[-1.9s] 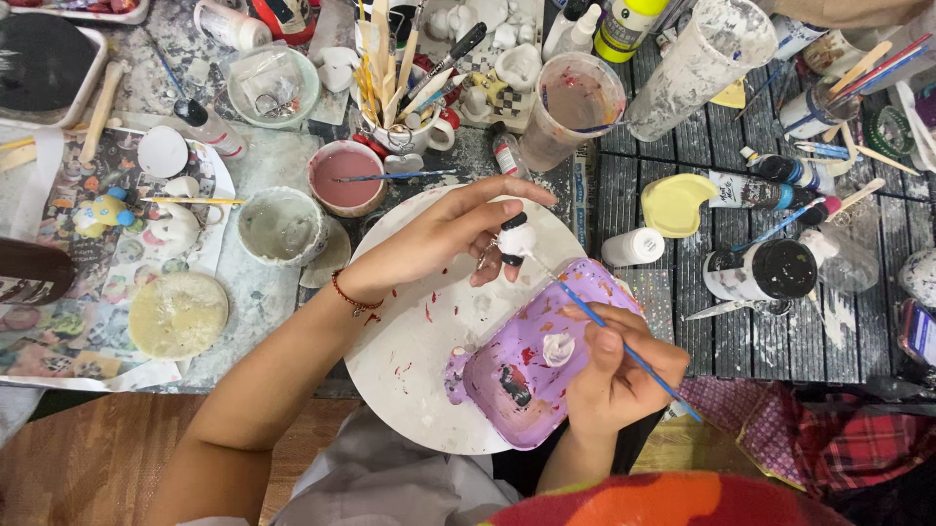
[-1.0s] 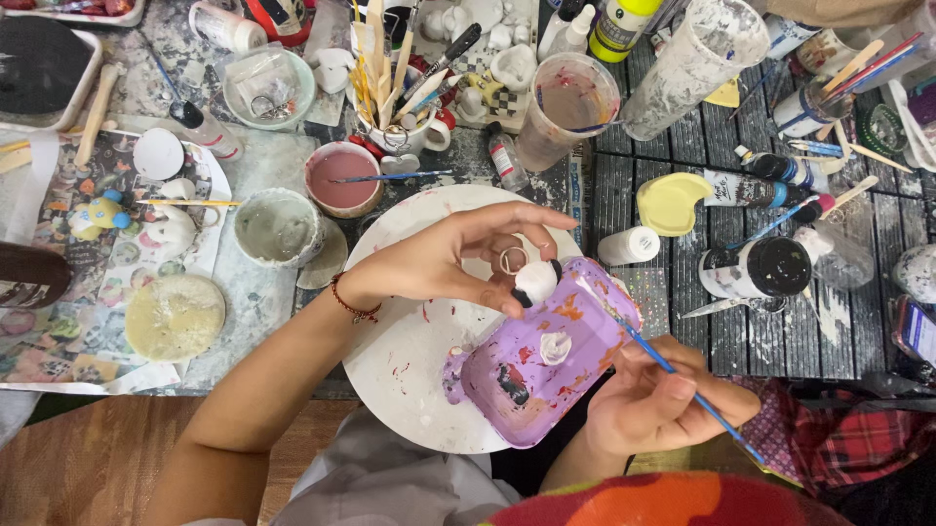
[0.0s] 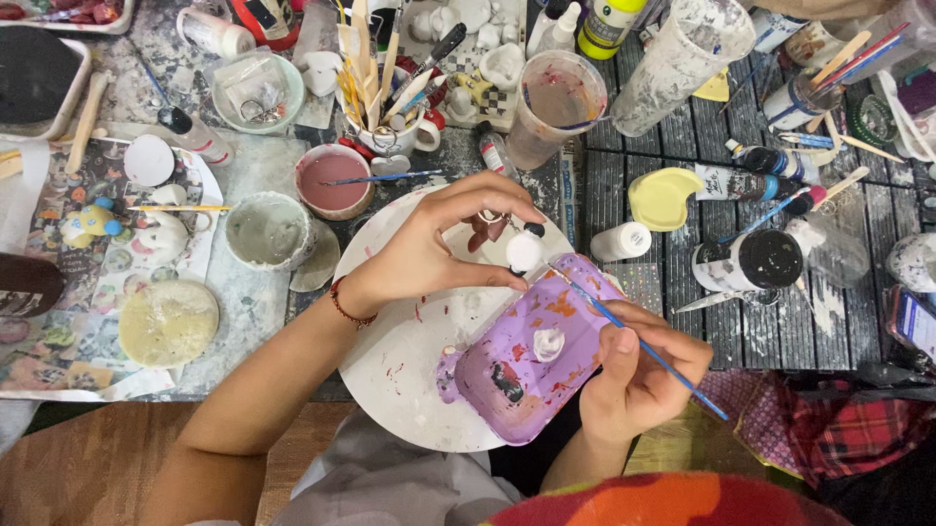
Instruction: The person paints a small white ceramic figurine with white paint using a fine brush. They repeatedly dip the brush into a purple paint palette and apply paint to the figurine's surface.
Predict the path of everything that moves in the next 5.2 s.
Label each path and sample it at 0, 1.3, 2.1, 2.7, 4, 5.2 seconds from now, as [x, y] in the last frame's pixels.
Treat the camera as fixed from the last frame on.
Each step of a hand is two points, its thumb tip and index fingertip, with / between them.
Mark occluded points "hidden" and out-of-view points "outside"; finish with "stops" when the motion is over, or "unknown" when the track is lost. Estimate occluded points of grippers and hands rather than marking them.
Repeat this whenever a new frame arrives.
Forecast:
fine paintbrush with blue handle: [632, 339] [638, 346] [633, 355] [648, 340] [625, 351] [627, 373]
left hand: [521, 291]/[537, 224] [525, 283]/[542, 231] [525, 284]/[543, 249] [523, 279]/[541, 247] [528, 275]/[551, 243] [526, 274]/[549, 249]
right hand: [627, 333]/[650, 331] [628, 331]/[635, 333] [629, 346]/[652, 345] [662, 338]/[668, 340] [614, 342]/[637, 348] [614, 358]/[638, 360]

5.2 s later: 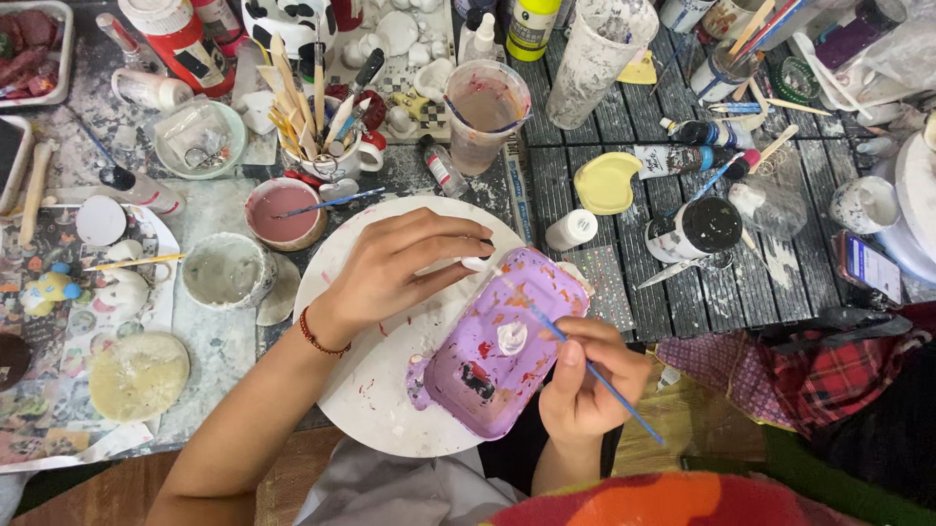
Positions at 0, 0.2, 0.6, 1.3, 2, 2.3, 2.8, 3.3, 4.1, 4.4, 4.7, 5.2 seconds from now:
fine paintbrush with blue handle: [579, 357] [568, 345] [567, 344] [573, 360] [578, 339] [582, 333] [595, 339] [572, 332] [584, 320] [582, 323] [581, 321] [578, 315]
left hand: [470, 276]/[483, 249] [469, 277]/[483, 248] [471, 274]/[482, 250] [474, 286]/[483, 240] [473, 295]/[473, 238] [477, 297]/[473, 237] [476, 297]/[472, 236] [476, 296]/[474, 237] [474, 295]/[474, 236] [474, 295]/[473, 237] [474, 291]/[476, 239] [473, 285]/[474, 240]
right hand: [565, 344]/[588, 343] [559, 336]/[582, 338] [556, 336]/[579, 339] [571, 354]/[590, 352] [591, 335]/[600, 335] [594, 325]/[604, 329] [603, 329]/[610, 331] [581, 325]/[594, 325] [594, 315]/[606, 315] [591, 315]/[603, 316] [590, 314]/[602, 317] [585, 311]/[598, 312]

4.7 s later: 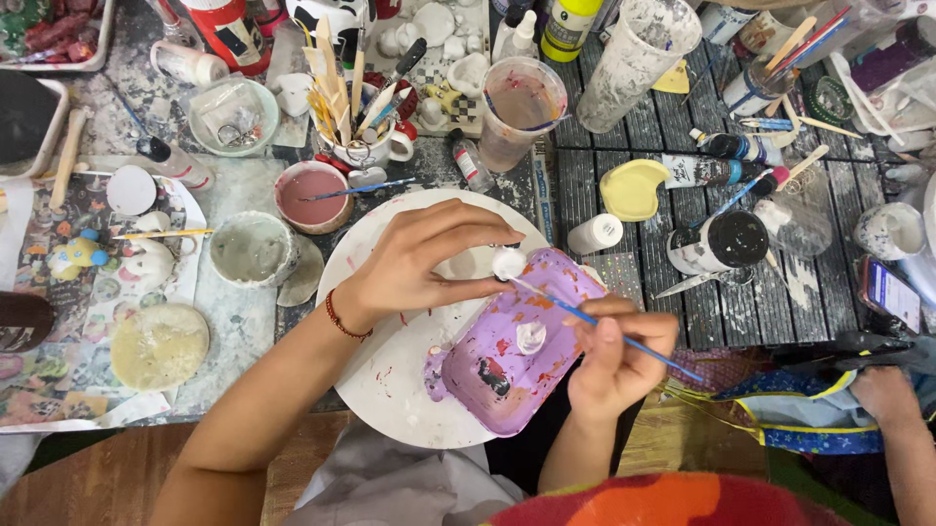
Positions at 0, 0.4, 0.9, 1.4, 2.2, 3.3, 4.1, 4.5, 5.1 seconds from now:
fine paintbrush with blue handle: [605, 327] [604, 320] [600, 328] [602, 324] [586, 354] [609, 351] [594, 368] [596, 349] [572, 372]
right hand: [616, 321]/[627, 325] [611, 318]/[623, 320] [601, 323]/[620, 325] [610, 324]/[619, 323] [592, 352]/[611, 350] [611, 341]/[629, 345] [597, 354]/[616, 360] [593, 337]/[610, 343] [570, 362]/[597, 367]

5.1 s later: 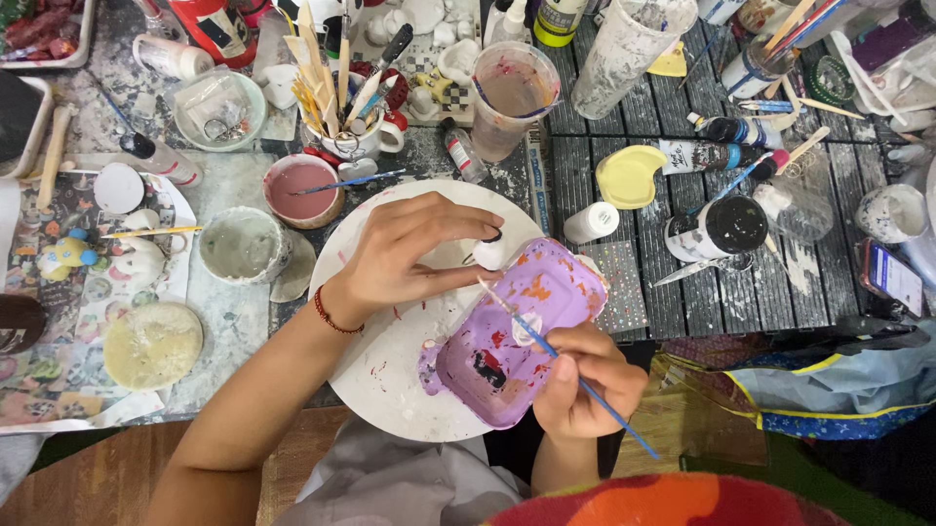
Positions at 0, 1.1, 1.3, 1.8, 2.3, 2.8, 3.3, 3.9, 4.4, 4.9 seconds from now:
fine paintbrush with blue handle: [567, 365] [565, 382] [596, 359] [563, 369] [567, 360] [568, 355] [566, 362] [634, 324] [615, 329] [620, 339]
left hand: [487, 274]/[484, 233] [492, 287]/[486, 225] [492, 289]/[484, 226] [493, 288]/[486, 224] [493, 286]/[485, 223] [492, 287]/[484, 224] [493, 287]/[483, 227] [493, 284]/[491, 222] [494, 287]/[499, 226] [492, 290]/[499, 216]
right hand: [565, 355]/[593, 360] [565, 385]/[602, 383] [592, 348]/[621, 358] [551, 361]/[575, 366] [555, 352]/[587, 355] [561, 352]/[590, 351] [558, 360]/[583, 361] [642, 335]/[651, 333] [640, 338]/[635, 324] [636, 345]/[640, 327]

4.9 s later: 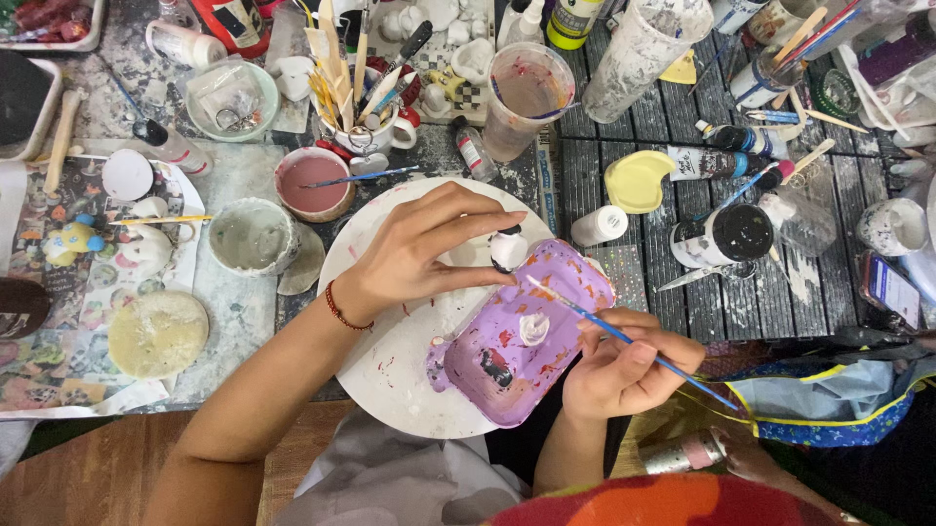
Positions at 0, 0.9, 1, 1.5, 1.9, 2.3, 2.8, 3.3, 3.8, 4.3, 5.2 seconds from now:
fine paintbrush with blue handle: [630, 342] [626, 334] [626, 335] [575, 351] [605, 350] [584, 344] [584, 349] [604, 346] [603, 343] [605, 337] [608, 325]
right hand: [647, 349]/[650, 331] [643, 339]/[645, 327] [642, 340]/[644, 328] [569, 354]/[559, 341] [602, 352]/[620, 337] [576, 345]/[582, 331] [581, 354]/[583, 339] [602, 348]/[619, 334] [603, 348]/[614, 332] [604, 340]/[624, 325] [610, 329]/[622, 317]

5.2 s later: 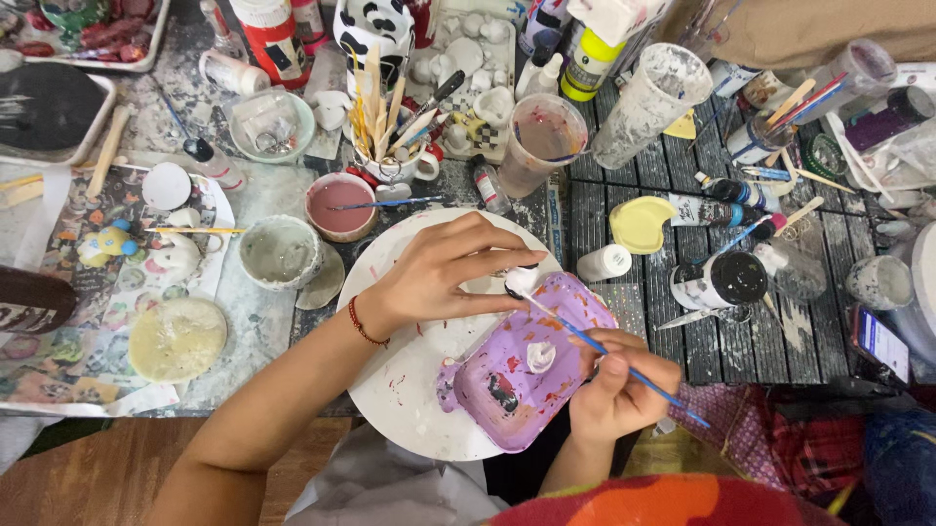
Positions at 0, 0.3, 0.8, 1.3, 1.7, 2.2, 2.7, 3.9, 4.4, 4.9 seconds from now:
fine paintbrush with blue handle: [614, 358] [637, 356] [626, 360] [617, 358] [632, 354] [629, 359] [619, 353] [627, 363] [628, 366] [619, 348]
right hand: [617, 361]/[627, 351] [641, 356]/[649, 350] [626, 359]/[637, 354] [618, 359]/[630, 355] [635, 353]/[645, 350] [631, 359]/[642, 352] [622, 353]/[639, 347] [622, 352]/[643, 351] [623, 357]/[641, 357] [618, 344]/[635, 348]

